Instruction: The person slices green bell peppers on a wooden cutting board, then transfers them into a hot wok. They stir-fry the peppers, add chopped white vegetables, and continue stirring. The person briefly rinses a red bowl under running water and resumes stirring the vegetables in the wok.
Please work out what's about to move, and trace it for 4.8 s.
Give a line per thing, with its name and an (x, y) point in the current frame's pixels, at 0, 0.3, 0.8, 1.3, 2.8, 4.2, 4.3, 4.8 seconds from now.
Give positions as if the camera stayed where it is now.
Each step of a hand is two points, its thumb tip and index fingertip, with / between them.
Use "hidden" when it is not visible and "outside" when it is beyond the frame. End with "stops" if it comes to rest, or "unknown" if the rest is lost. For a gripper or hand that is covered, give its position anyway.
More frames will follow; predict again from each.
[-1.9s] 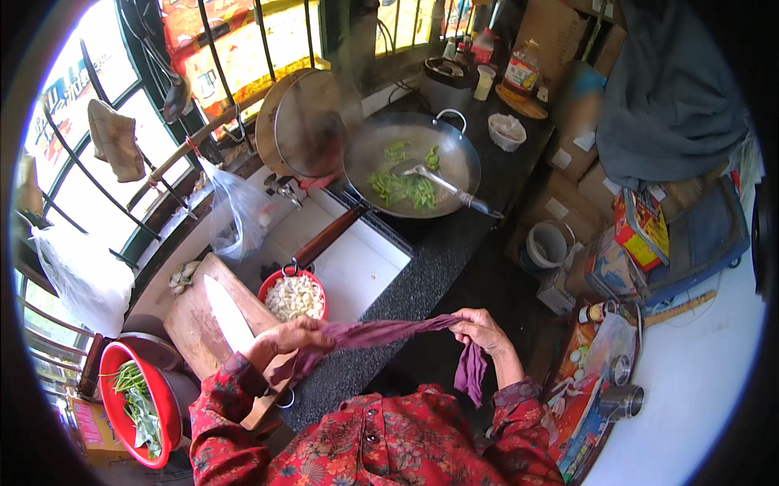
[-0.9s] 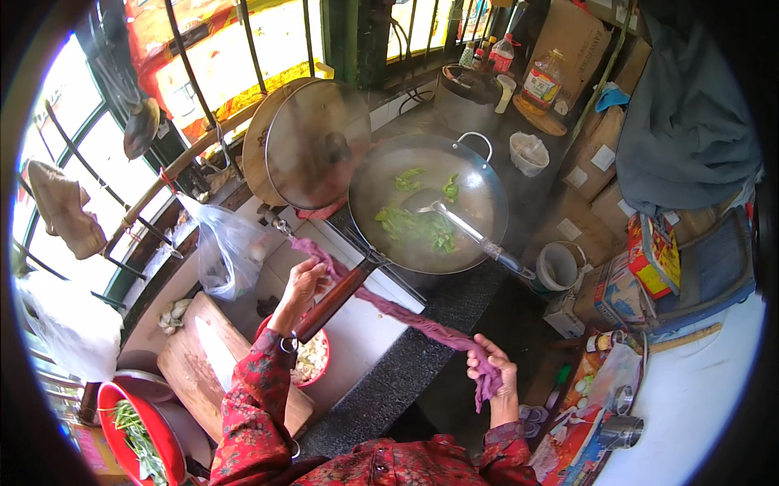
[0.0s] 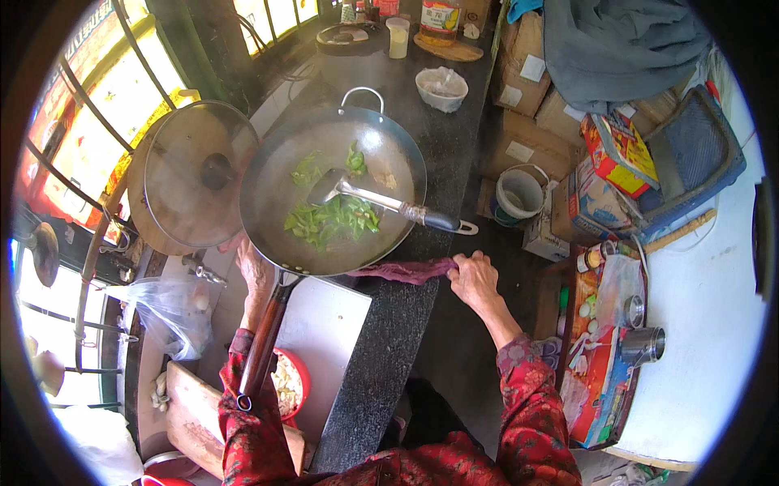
purple cloth: (396, 271) (393, 271) (393, 269) (371, 250) hidden (263, 278) stops
metal spatula: (387, 203) (387, 203) (387, 203) (387, 203) (387, 203) (417, 244) (401, 244) (376, 228)
wok with wooden handle: (332, 191) (332, 191) (332, 191) (332, 191) (333, 195) (309, 212) stops
left hand: (269, 242)/(256, 227) (292, 298)/(288, 286) (342, 295)/(350, 267) (344, 296)/(346, 264) (275, 361)/(283, 323) (270, 393)/(248, 351) (285, 396)/(256, 351) (288, 388)/(274, 351)
right hand: (453, 274)/(459, 265) (446, 273)/(456, 252) (439, 275)/(445, 254) (407, 228)/(403, 229) (353, 253)/(404, 214) (490, 240)/(480, 230) (469, 238)/(466, 229) (432, 243)/(430, 229)

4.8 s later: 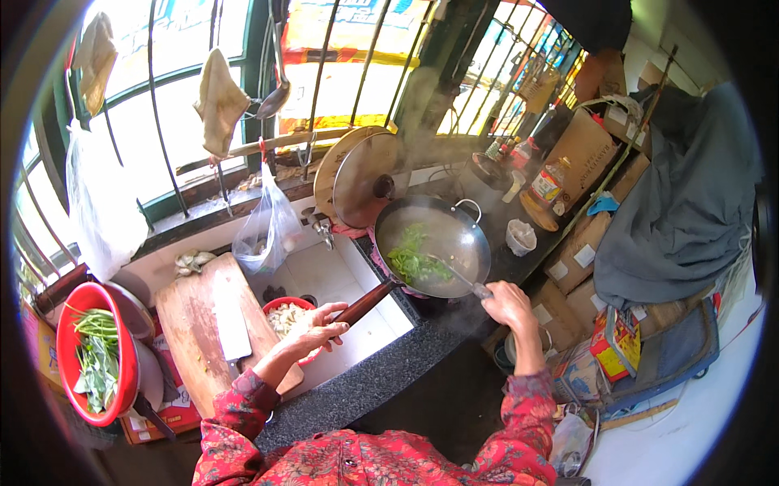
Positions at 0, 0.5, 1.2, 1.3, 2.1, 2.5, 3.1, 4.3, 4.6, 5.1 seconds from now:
metal spatula: (463, 277) (444, 252) (457, 256) (444, 266) (462, 281) (472, 261) (449, 281) (470, 286) (464, 282) (469, 271)
left hand: (349, 326)/(346, 305) (355, 324)/(352, 303) (342, 376)/(427, 383) (344, 432)/(461, 471) (334, 410)/(346, 397) (454, 481)/outside (421, 469)/(457, 457) (308, 405)/(312, 406) (305, 398)/(309, 398) (315, 300)/(324, 301)
right hand: (485, 300)/(485, 296) (460, 278)/(462, 276) (471, 282)/(474, 281) (468, 286)/(469, 283) (494, 297)/(493, 291) (483, 288)/(487, 285) (481, 303)/(480, 298) (490, 314)/(487, 311) (479, 312)/(481, 310) (484, 305)/(482, 299)

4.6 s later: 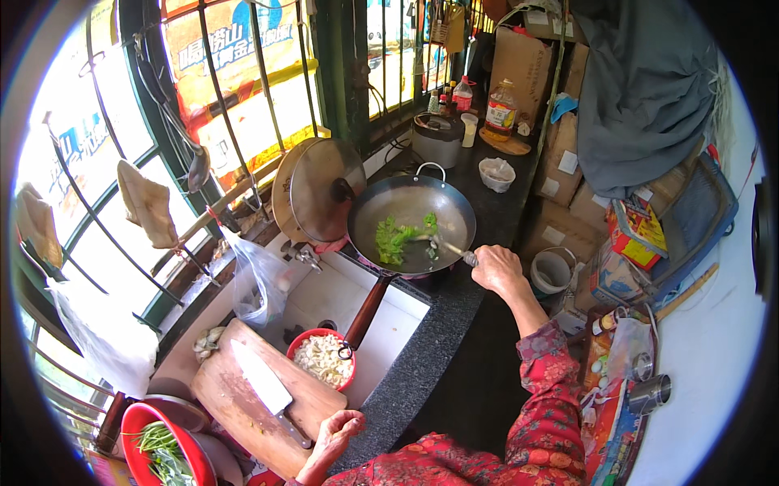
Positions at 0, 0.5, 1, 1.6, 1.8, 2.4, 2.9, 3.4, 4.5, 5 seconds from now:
red plastic strainer bowl with handle: (321, 361) (321, 361) (321, 361) (321, 361) (321, 361) (321, 361) (349, 344) (357, 321) stops
chopped white vegetables: (323, 361) (323, 361) (323, 361) (323, 361) (323, 361) (323, 361) (350, 346) (359, 323) (362, 339) (361, 340)
left hand: (357, 418)/(361, 417) (322, 328)/(333, 323) (304, 350)/(313, 346) (321, 371)/(335, 367) (326, 392)/(335, 386) (334, 349)/(351, 338) (307, 326)/(316, 320) (279, 329)/(303, 326) (350, 325)/(350, 324) (355, 323)/(354, 319)
right hand: (481, 268)/(482, 265) (484, 258)/(480, 253) (488, 256)/(481, 250) (449, 302)/(456, 291) (385, 354)/(392, 356) (356, 355)/(363, 355) (370, 344)/(375, 342) (386, 312)/(392, 309) (360, 314)/(365, 317) (365, 318)/(371, 321)

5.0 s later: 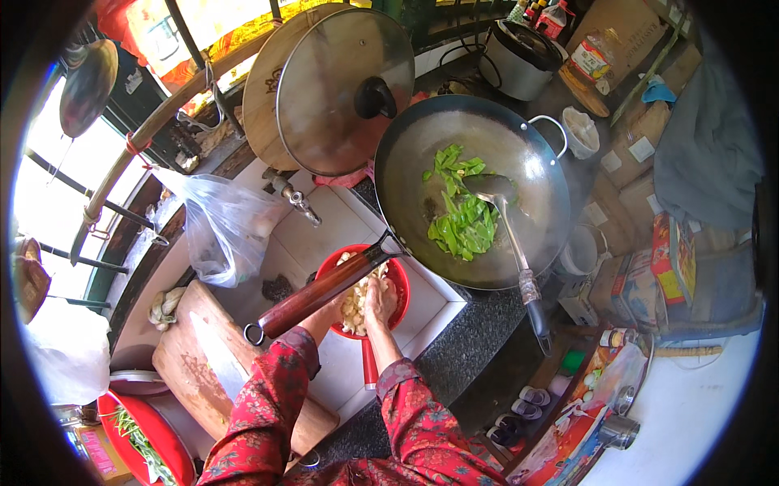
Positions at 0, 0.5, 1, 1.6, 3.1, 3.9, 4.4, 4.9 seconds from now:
chopped white vegetables: (360, 300) (364, 301) (368, 300) (435, 278) (462, 196) stops
left hand: (357, 284)/(356, 273) (361, 288)/(365, 279) (357, 277)/(368, 276) (427, 228)/(441, 231) (351, 285)/(350, 266) (354, 279)/(354, 277) (348, 275)/(360, 275) (338, 287)/(358, 276)
right hand: (371, 278)/(377, 278) (378, 282)/(380, 274) (375, 278)/(387, 268) (463, 237)/(458, 231) (347, 275)/(348, 265) (365, 278)/(363, 288) (356, 269)/(363, 285) (336, 288)/(354, 285)

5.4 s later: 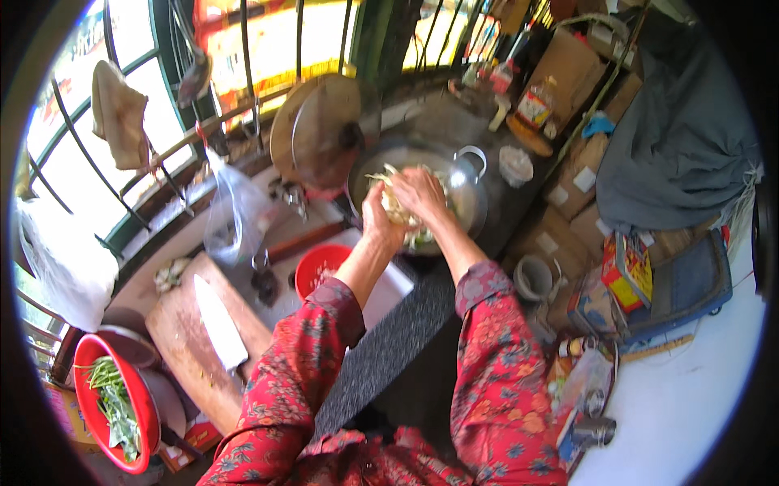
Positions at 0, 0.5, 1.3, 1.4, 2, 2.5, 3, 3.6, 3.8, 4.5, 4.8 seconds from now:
left hand: (379, 180)/(398, 180) (411, 204)/(405, 193) (324, 296)/(318, 291) (315, 287)/(311, 287) (317, 278)/(324, 275) (334, 286)/(342, 283) (318, 330)/(326, 331) (303, 333)/(310, 335) (308, 325)/(316, 328) (404, 191)/(397, 179) (367, 217)/(375, 215)
right hand: (393, 183)/(399, 187) (433, 189)/(429, 187) (344, 279)/(349, 276) (341, 279)/(345, 281) (325, 271)/(324, 272) (347, 265)/(344, 263) (308, 283)/(307, 282) (307, 301)/(309, 306) (314, 292)/(316, 297) (414, 183)/(418, 174) (397, 220)/(395, 217)

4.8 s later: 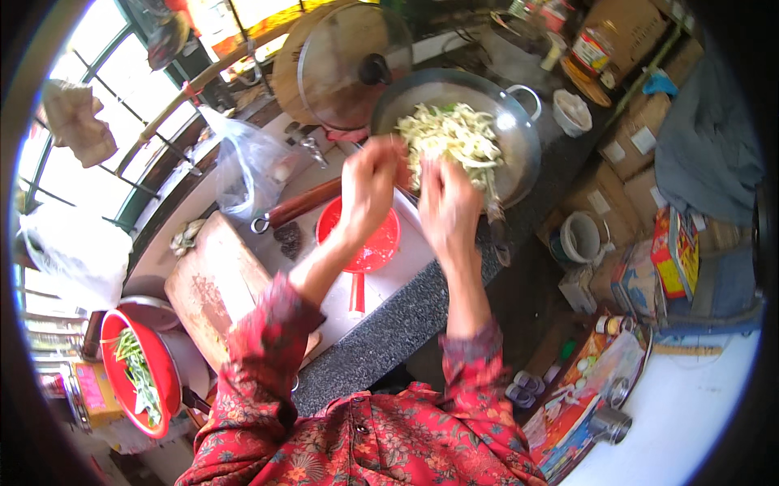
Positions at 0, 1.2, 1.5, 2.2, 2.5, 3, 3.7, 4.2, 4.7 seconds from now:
metal spatula: (493, 200) (493, 200) (493, 200) (493, 200) (493, 200) (507, 170) (507, 204) (485, 199) (452, 190)
left hand: (391, 166)/(401, 163) (347, 246)/(341, 226) (355, 255)/(352, 247) (352, 276)/(357, 255) (305, 216)/(302, 186) (335, 240)/(335, 202) (380, 264)/(372, 233) (382, 262)/(370, 238) (356, 255)/(358, 216)
right hand: (426, 171)/(425, 167) (365, 239)/(364, 230) (351, 245)/(348, 237) (372, 279)/(372, 272) (406, 277)/(404, 261) (518, 197)/(521, 184) (571, 229)/(562, 217) (528, 223)/(531, 215) (474, 225)/(477, 215)

